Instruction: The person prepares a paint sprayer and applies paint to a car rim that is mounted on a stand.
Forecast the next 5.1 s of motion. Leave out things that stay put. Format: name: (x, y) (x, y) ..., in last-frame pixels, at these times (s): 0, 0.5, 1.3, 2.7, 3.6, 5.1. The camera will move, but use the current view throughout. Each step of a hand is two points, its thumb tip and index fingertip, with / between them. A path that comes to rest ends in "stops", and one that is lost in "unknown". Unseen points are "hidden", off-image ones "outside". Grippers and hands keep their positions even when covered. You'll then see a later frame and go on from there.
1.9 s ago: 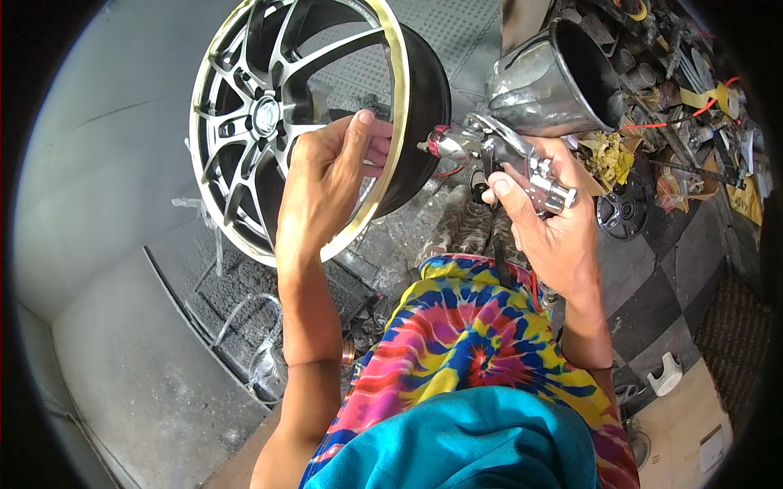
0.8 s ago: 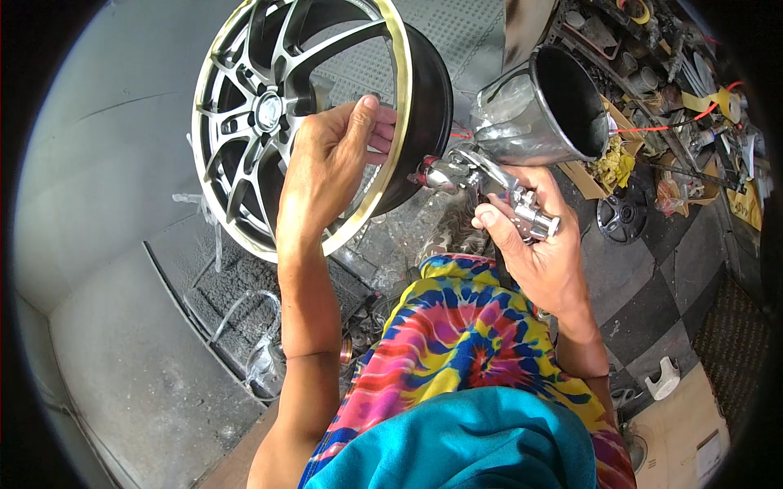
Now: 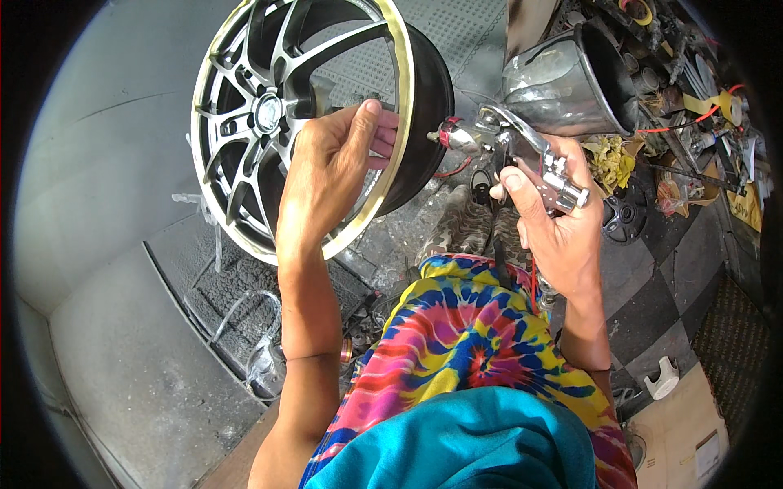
metal paint spray gun with cup: (526, 132) (548, 112) (495, 131) (533, 117) (527, 123) (496, 155)
black and silver car rim: (316, 116) (331, 116) (319, 136) (288, 127) (295, 123) (298, 122)
left hand: (377, 102)/(395, 123) (368, 100)/(390, 126) (301, 147)/(328, 164) (377, 151)/(385, 166) (381, 132)/(392, 149) (381, 111)/(396, 130)
right hand: (508, 170)/(519, 142) (533, 145)/(540, 114) (476, 176)/(490, 139) (505, 165)/(519, 138) (500, 175)/(515, 144) (474, 202)/(489, 172)

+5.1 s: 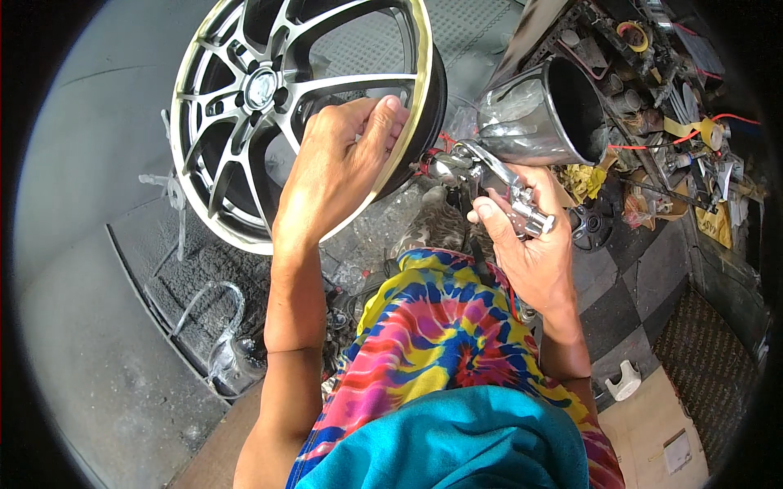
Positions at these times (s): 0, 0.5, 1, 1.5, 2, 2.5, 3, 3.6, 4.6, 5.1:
metal paint spray gun with cup: (502, 159) (511, 156) (530, 144) (549, 125) (533, 137) (520, 153) (508, 165) (520, 159) (549, 173) (604, 203)
left hand: (393, 100)/(400, 123) (395, 101)/(401, 124) (396, 101)/(400, 120) (397, 105)/(403, 123) (396, 98)/(399, 120) (398, 93)/(399, 117) (397, 94)/(398, 117) (401, 88)/(403, 108) (480, 303)/(481, 296) (548, 354)/(536, 345)
right hand: (477, 203)/(491, 175) (486, 201)/(499, 173) (505, 181)/(518, 157) (525, 158)/(537, 137) (508, 175)/(520, 152) (496, 193)/(509, 166) (487, 208)/(498, 180) (496, 198)/(508, 173) (520, 222)/(534, 181) (585, 245)/(591, 213)

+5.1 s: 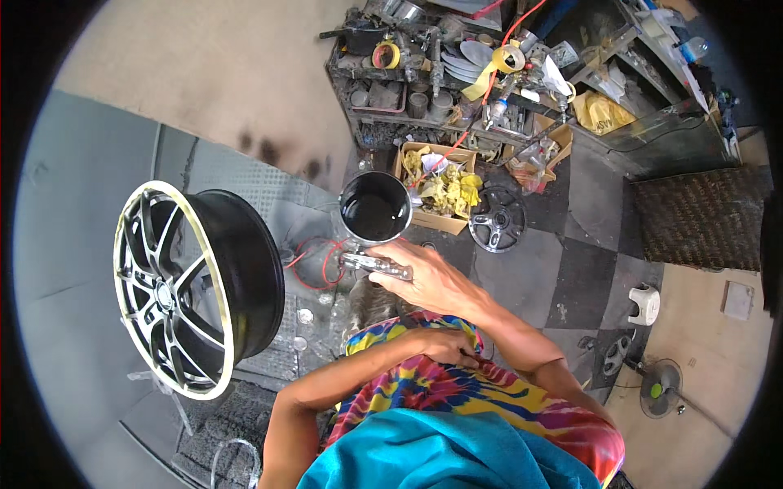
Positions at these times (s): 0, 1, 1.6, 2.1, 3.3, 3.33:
metal paint spray gun with cup: (373, 238) (510, 236) (500, 236) (517, 245) (591, 233) (590, 232)
left hand: (476, 366)/(467, 364) (502, 331)/(488, 331) (420, 233)/(412, 235) (434, 241)/(424, 239) (553, 259)/(544, 253) (561, 260)/(552, 253)
right hand: (376, 281)/(372, 252) (497, 258)/(502, 241) (477, 257)/(487, 240) (498, 266)/(506, 249) (593, 254)/(594, 240) (592, 252)/(592, 237)

